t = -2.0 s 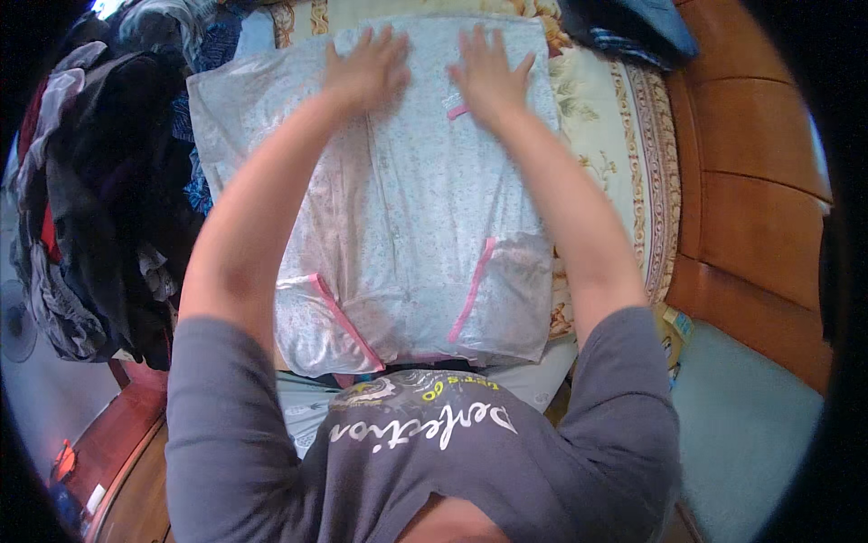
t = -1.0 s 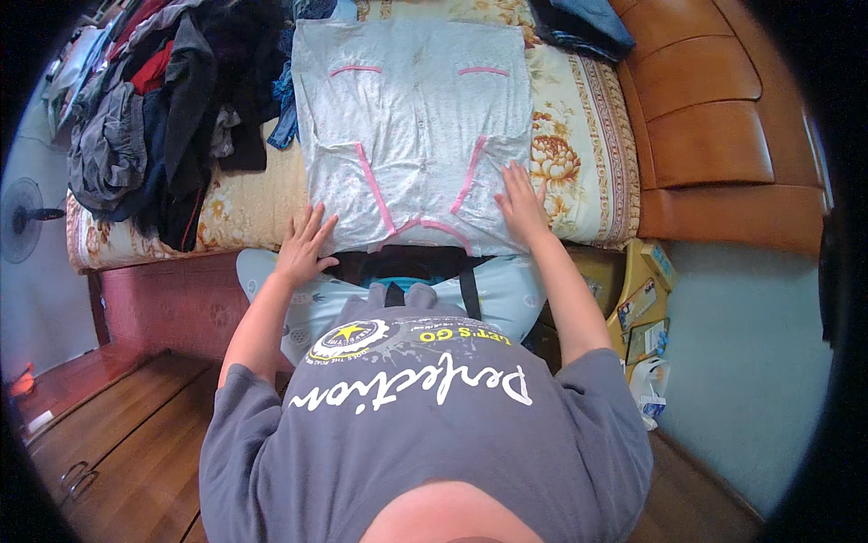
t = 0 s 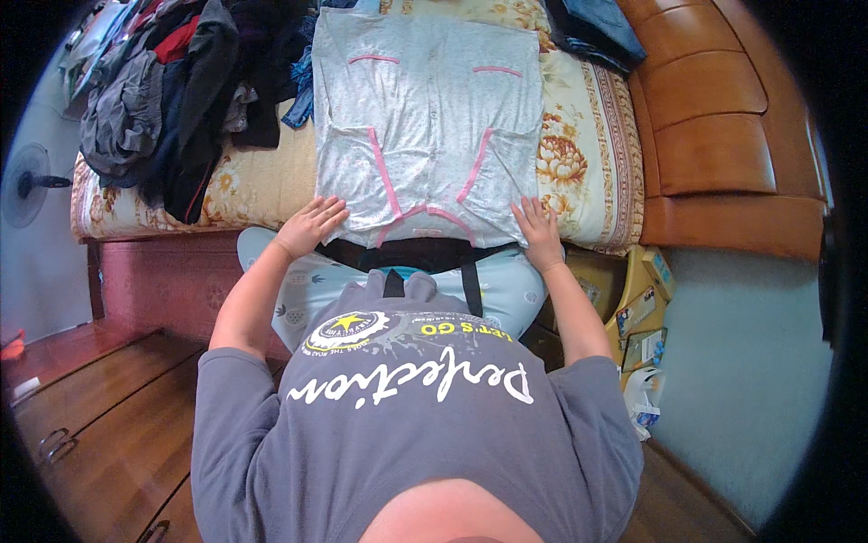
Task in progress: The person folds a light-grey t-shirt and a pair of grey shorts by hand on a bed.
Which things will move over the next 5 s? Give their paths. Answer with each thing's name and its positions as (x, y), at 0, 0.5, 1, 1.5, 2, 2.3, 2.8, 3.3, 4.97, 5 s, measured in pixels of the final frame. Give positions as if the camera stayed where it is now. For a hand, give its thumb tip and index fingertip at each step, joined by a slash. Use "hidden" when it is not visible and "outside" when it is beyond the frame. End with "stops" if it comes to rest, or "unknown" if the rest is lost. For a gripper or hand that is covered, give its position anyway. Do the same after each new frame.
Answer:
light-grey shirt with pink trim: (427, 129) (421, 152) (420, 115) (422, 116) (421, 119) (416, 144) (415, 144) (415, 144) (411, 153) (412, 152)
left hand: (325, 229)/(346, 209) (296, 248)/(321, 244) (313, 132)/(312, 139) (323, 128)/(314, 124) (313, 164)/(299, 146) (307, 199)/(291, 181) (353, 165)/(340, 136) (327, 217)/(307, 180) (306, 116)/(302, 114) (305, 116)/(300, 113)
right hand: (531, 232)/(513, 207) (535, 261)/(512, 248) (524, 140)/(520, 147) (524, 136)/(533, 138) (528, 179)/(542, 168) (528, 205)/(545, 193) (497, 169)/(508, 145) (523, 206)/(546, 186) (515, 113)/(527, 115) (518, 114)/(531, 114)

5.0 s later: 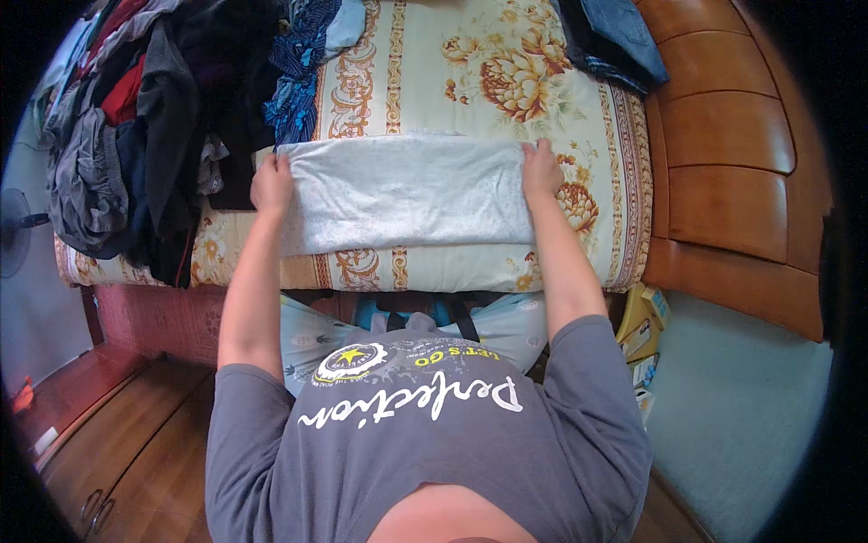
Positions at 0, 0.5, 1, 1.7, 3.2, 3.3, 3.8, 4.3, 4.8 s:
light-grey shirt with pink trim: (407, 191) (406, 188) (407, 182) (418, 210) (400, 210) stops
left hand: (284, 160)/(278, 155) (293, 207)/(272, 179) (280, 225)/(286, 213) (325, 170)/(320, 156) (294, 232)/(282, 212) (356, 245)/(354, 215) (353, 279)/(349, 250) (372, 277)/(384, 253) (386, 259)/(385, 235)
right hand: (525, 145)/(538, 142) (533, 188)/(550, 165) (542, 219)/(529, 196) (528, 179)/(537, 166) (403, 250)/(398, 245) (400, 255)/(396, 250) (510, 275)/(528, 248) (442, 272)/(447, 239) (426, 250)/(424, 242)

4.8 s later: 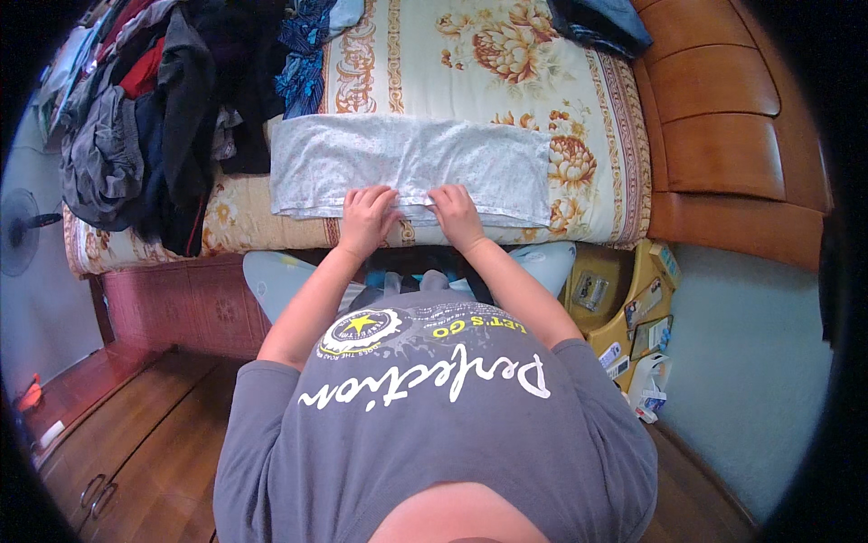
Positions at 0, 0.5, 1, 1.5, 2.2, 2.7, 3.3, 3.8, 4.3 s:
left hand: (397, 214)/(395, 190) (392, 221)/(398, 208) (317, 194)/(294, 168) (352, 168)/(337, 138) (307, 209)/(310, 199) (318, 206)/(312, 200) (324, 175)/(301, 150) (331, 179)/(313, 150) (331, 141)/(326, 111)
right hand: (435, 206)/(432, 196) (435, 217)/(439, 214) (484, 211)/(512, 176) (432, 221)/(434, 184) (379, 201)/(379, 199) (395, 199)/(399, 195) (501, 220)/(517, 198) (504, 222)/(510, 214) (539, 157)/(551, 138)

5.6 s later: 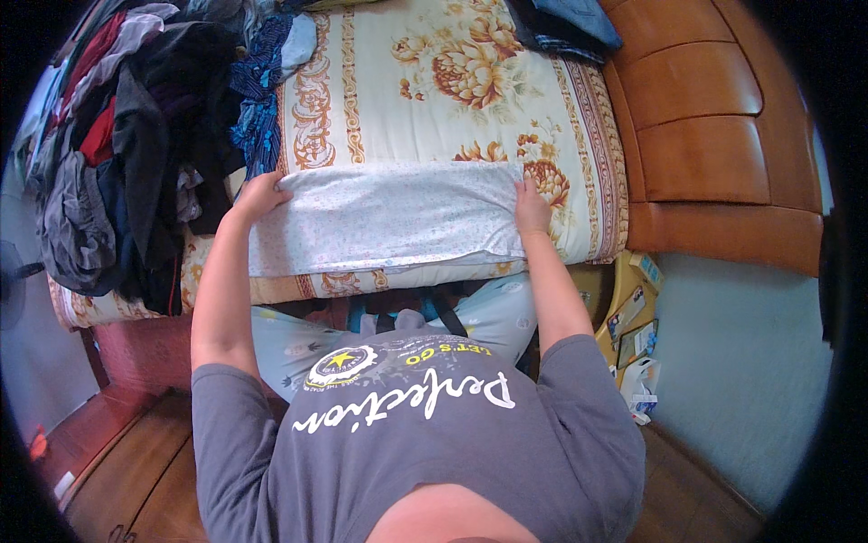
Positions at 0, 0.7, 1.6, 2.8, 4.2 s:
light-grey shirt with pink trim: (391, 216) (387, 217) (375, 197) (434, 203) (392, 219)
left hand: (288, 196)/(284, 182) (293, 197)/(289, 182) (268, 242)/(274, 236) (448, 186)/(431, 142) (323, 216)/(318, 214)
right hand: (514, 183)/(523, 186) (496, 180)/(507, 154) (492, 217)/(490, 213) (455, 140)/(428, 143) (442, 202)/(454, 199)

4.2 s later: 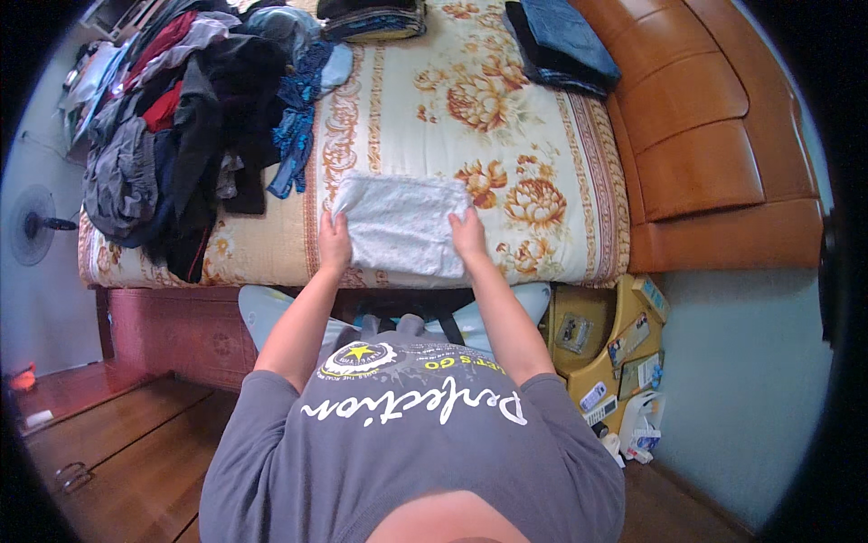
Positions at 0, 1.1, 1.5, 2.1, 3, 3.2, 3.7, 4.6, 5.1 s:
light-grey shirt with pink trim: (401, 225) (382, 234) (369, 234) (364, 244) (377, 235) (375, 235) (373, 232) (377, 232) (365, 225)
left hand: (340, 213)/(336, 213) (323, 189)/(328, 192) (316, 225)/(313, 222) (329, 289)/(323, 286) (361, 232)/(333, 201) (359, 230)/(332, 200) (364, 223)/(342, 190) (331, 211)/(331, 192) (315, 261)/(315, 259)
right hand: (448, 216)/(461, 216) (433, 178)/(438, 181) (400, 182)/(410, 167) (320, 197)/(324, 193) (400, 206)/(407, 180) (398, 203)/(404, 182) (396, 193)/(401, 179) (417, 201)/(419, 183) (440, 236)/(437, 235)

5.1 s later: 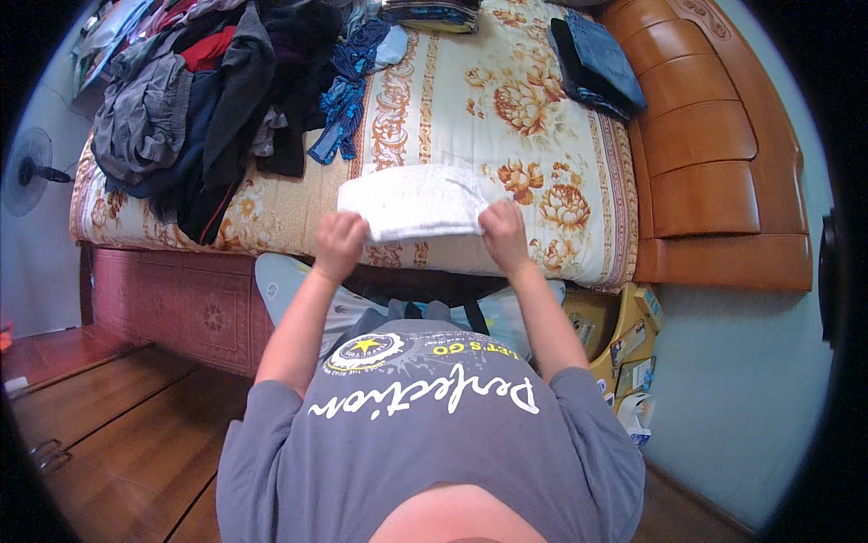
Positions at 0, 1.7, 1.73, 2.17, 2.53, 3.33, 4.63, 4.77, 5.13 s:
light-grey shirt with pink trim: (420, 202) (422, 193) (424, 194) (421, 192) (419, 196) (419, 194) (426, 192) (424, 189) (436, 110)
left hand: (362, 231)/(364, 229) (397, 178)/(392, 152) (403, 197)/(400, 171) (405, 243)/(411, 234) (402, 247)/(409, 237) (409, 243)/(413, 235) (380, 209)/(367, 198) (381, 202)/(378, 193) (385, 91)/(385, 89)
right hand: (488, 224)/(487, 223) (443, 236)/(441, 228) (445, 236)/(442, 228) (454, 232)/(457, 226) (474, 171)/(481, 176) (485, 184)/(492, 185) (459, 206)/(476, 197) (455, 197)/(460, 193) (486, 116)/(480, 113)

